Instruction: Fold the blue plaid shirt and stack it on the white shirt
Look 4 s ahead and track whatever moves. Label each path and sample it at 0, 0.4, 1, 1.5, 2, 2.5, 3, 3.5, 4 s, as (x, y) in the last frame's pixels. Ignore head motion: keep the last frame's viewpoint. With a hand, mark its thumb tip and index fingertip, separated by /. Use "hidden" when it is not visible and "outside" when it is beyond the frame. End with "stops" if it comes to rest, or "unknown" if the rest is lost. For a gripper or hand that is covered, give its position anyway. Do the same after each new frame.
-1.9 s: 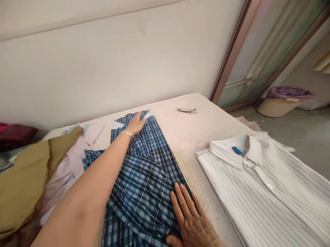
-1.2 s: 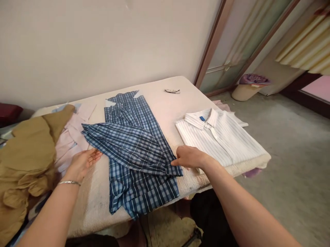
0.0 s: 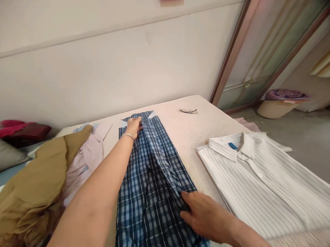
blue plaid shirt: (154, 177) (153, 175) (152, 174) (156, 173) (153, 176) (148, 182) (157, 176) (163, 176) (161, 185)
left hand: (140, 118)/(138, 119) (146, 129)/(145, 127) (140, 130)/(138, 128) (161, 131)/(157, 125) (163, 128)/(158, 125) (174, 144)/(168, 135) (176, 153)/(168, 140) stops
right hand: (186, 211)/(188, 212) (186, 202)/(189, 208) (190, 206)/(193, 213) (189, 200)/(190, 208) (190, 205)/(198, 215) (191, 200)/(199, 213) (188, 202)/(195, 211) (181, 201)/(196, 215) (180, 212)/(191, 226)

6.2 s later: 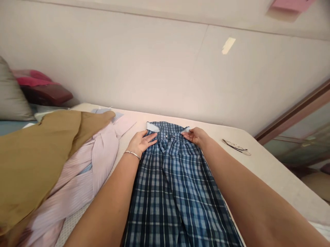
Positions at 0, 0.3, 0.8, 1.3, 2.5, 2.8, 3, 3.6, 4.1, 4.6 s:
blue plaid shirt: (174, 189) (177, 191) (178, 194) (179, 197) (181, 206) (184, 204) (181, 203) (179, 204) stops
left hand: (149, 132)/(149, 131) (146, 129)/(145, 136) (150, 143)/(144, 141) (148, 139)/(145, 136) (170, 158)/(166, 153) (171, 149)/(170, 141) (170, 150)/(176, 149) (178, 155)/(177, 143) (171, 152)/(167, 139) (142, 149)/(137, 156)
right hand: (188, 126)/(186, 127) (202, 127)/(202, 141) (201, 146)/(209, 152) (204, 143)/(209, 144) (192, 174)/(195, 174) (204, 154)/(201, 149) (205, 155)/(200, 149) (185, 150)/(184, 140) (180, 157)/(181, 144) (180, 156)/(181, 144)

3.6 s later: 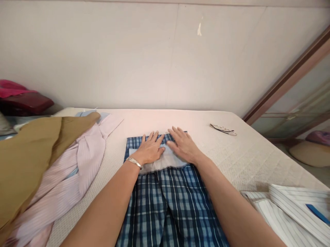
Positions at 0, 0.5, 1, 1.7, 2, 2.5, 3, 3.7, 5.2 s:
blue plaid shirt: (168, 191) (168, 191) (165, 194) (166, 196) (166, 197) (167, 198) (165, 198) (164, 198) (165, 207)
left hand: (164, 146)/(163, 135) (157, 144)/(153, 133) (128, 146)/(123, 153) (133, 154)/(128, 164) (133, 151)/(128, 159) (131, 154)/(129, 158) (134, 145)/(134, 141) (139, 151)/(144, 142) (159, 159)/(157, 144)
right hand: (169, 141)/(169, 131) (166, 148)/(168, 135) (166, 147)/(168, 136) unknown

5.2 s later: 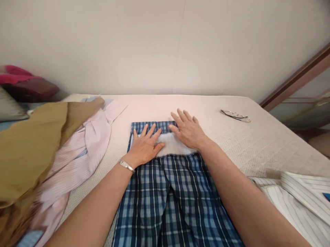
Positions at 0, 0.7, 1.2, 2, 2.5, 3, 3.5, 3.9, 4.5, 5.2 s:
blue plaid shirt: (169, 183) (169, 183) (169, 183) (169, 183) (171, 216) hidden (168, 230) (169, 229) (168, 244) outside
left hand: (164, 144)/(162, 130) (162, 144)/(161, 131) (163, 146)/(161, 132) outside outside unknown
right hand: (168, 129)/(171, 117) (184, 179)/(187, 150) outside/(188, 214) outside outside unknown

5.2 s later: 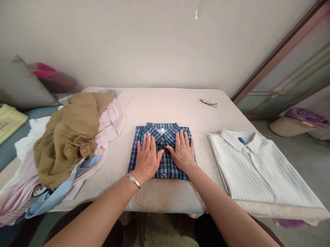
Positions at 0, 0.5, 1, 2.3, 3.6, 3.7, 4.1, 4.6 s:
blue plaid shirt: (162, 152) (162, 152) (162, 152) (175, 157) (280, 174) (260, 169) (306, 179) (306, 179)
left hand: (161, 150)/(154, 137) (160, 152)/(154, 139) (155, 150)/(150, 138) (154, 139)/(149, 134) (233, 154)/(228, 147) unknown
right hand: (168, 144)/(178, 133) (167, 150)/(176, 135) (164, 168)/(171, 149) (194, 137)/(193, 138) (295, 159)/(294, 159) (294, 159)/(293, 159) (284, 143)/(284, 138) (256, 140)/(262, 133)

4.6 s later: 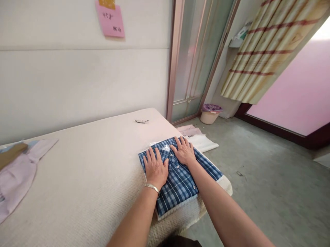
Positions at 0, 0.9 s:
left hand: (166, 159)/(156, 149) (183, 188)/(174, 167)
right hand: (171, 145)/(176, 137) (180, 152)/(183, 141)

